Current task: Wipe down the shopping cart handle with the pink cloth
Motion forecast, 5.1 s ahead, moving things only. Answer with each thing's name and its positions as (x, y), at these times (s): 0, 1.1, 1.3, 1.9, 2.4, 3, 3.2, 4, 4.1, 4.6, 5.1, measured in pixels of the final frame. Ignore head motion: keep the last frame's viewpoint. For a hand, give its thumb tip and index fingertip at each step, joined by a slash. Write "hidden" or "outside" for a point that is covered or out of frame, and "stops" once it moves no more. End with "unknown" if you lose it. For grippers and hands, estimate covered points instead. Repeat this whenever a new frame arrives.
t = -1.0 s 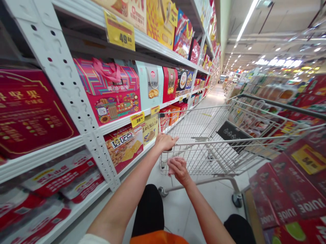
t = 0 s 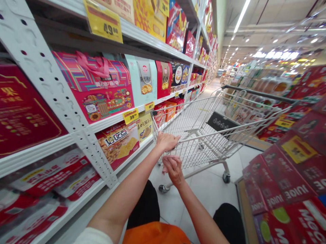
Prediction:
pink cloth: (168, 165) (175, 165) (175, 172) (166, 172) (168, 176) (175, 178) (172, 166) (180, 168) (186, 159) (188, 158) (201, 155)
left hand: (181, 135)/(174, 143) (157, 146)/(159, 139) (156, 152)/(160, 148) (164, 155)/(164, 151) (164, 157)/(164, 152) (160, 155)/(160, 152) unknown
right hand: (166, 165)/(163, 160) (174, 169)/(171, 163) (173, 173)/(170, 167) (164, 174)/(161, 169) (167, 179)/(164, 175) (172, 179)/(169, 175) (170, 172)/(168, 168) (180, 168)/(177, 164) (184, 164)/(181, 159) (185, 161)/(183, 157) (198, 158)/(196, 154)

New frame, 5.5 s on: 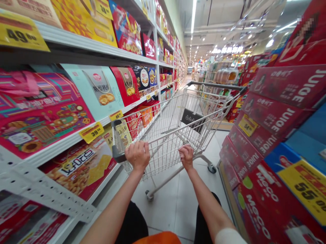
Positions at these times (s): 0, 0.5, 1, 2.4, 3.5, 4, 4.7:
metal wire shopping cart: (178, 129) (177, 129) (178, 130) (174, 135) (169, 133) (169, 131) (168, 130)
pink cloth: (183, 151) (189, 157) (178, 168) (178, 138) (190, 132) (178, 147) (176, 156)
left hand: (146, 143)/(146, 148) (148, 143)/(147, 149) (149, 145)/(149, 150) (152, 154)/(151, 151) (144, 146)/(141, 162) (157, 145)/(155, 155) (162, 144)/(159, 151)
right hand: (182, 156)/(179, 153) (187, 155)/(190, 152) (175, 170)/(175, 163) (181, 137)/(176, 131) (190, 133)/(186, 131) (180, 147)/(174, 146) (177, 159)/(175, 149)

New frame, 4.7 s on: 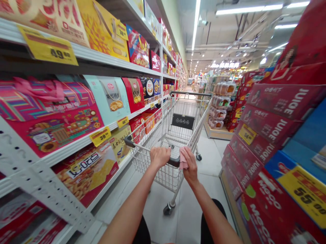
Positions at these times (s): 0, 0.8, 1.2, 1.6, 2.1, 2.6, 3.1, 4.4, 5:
metal wire shopping cart: (175, 134) (178, 134) (178, 134) (181, 134) (181, 135) (180, 134) (179, 135) (180, 133) (182, 134)
pink cloth: (183, 158) (186, 166) (188, 160) (193, 164) (187, 175) (189, 174) (184, 180) (187, 174) (186, 182)
right hand: (184, 161)/(182, 151) (186, 167)/(185, 157) (187, 160)/(186, 153) (190, 162)/(188, 157) (185, 173)/(184, 168) (187, 172)/(185, 167) (184, 181)/(181, 174) (184, 179)/(182, 172) (186, 180)/(184, 174)

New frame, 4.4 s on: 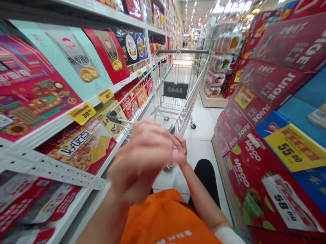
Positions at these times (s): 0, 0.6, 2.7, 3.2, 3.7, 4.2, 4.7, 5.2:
pink cloth: (176, 144) (176, 150) (160, 129) (176, 130) (183, 126) (195, 127) (156, 132) (155, 133)
right hand: (173, 148)/(171, 142) (176, 149)/(173, 143) (164, 129)/(161, 124) (179, 128)/(176, 125) (189, 128)/(186, 128) (184, 126)/(184, 128) (164, 132)/(162, 133) (159, 132)/(158, 130)

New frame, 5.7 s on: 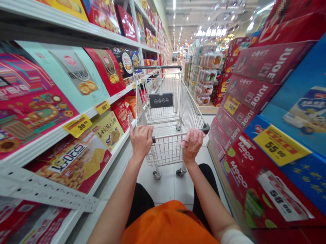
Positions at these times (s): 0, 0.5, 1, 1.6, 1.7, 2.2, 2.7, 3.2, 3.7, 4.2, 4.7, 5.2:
pink cloth: (191, 138) (195, 142) (181, 144) (175, 149) (182, 149) (182, 145) (191, 146) (186, 148) (174, 150) (167, 154) (165, 152) (156, 152)
left hand: (152, 128)/(155, 129) (166, 132)/(168, 137) (165, 131)/(168, 135) (165, 131)/(166, 135) (165, 132)/(167, 135) (165, 131)/(167, 135) (162, 131)/(164, 134) (163, 130)/(166, 133) (146, 128)/(152, 128) (148, 131)/(156, 135) (150, 129)/(161, 128) (150, 126)/(163, 128)
right hand: (187, 141)/(189, 132) (193, 143)/(192, 138) (179, 144)/(175, 141) (173, 150)/(169, 148) (180, 148)/(177, 146) (181, 146)/(179, 144) (190, 144)/(188, 142) (186, 146)/(184, 143) (171, 149)/(169, 147) (165, 151)/(162, 148) (163, 151)/(161, 148) (153, 152)/(151, 150)

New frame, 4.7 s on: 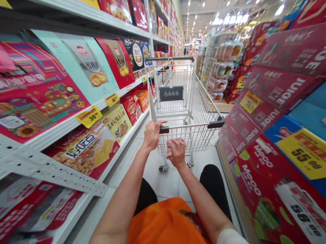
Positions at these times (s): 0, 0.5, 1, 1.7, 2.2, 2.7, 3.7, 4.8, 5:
pink cloth: (171, 149) (162, 148) (167, 148) (168, 154) (162, 156) (173, 153) (185, 157) (181, 164) (181, 165)
left hand: (156, 124)/(168, 124) (157, 121)/(170, 124) (159, 124)/(171, 129) (157, 137)/(150, 130) (162, 134)/(153, 130) (164, 144)/(156, 139) (167, 147)/(169, 142) (180, 160)/(178, 159) (178, 160)/(176, 159)
right hand: (169, 147)/(167, 145) (159, 148)/(157, 145) (164, 150)/(163, 150) (164, 153)/(162, 153) (156, 157)/(155, 156) (170, 155)/(168, 154) (184, 154)/(181, 152) (186, 159)/(184, 147) (216, 124)/(214, 124)

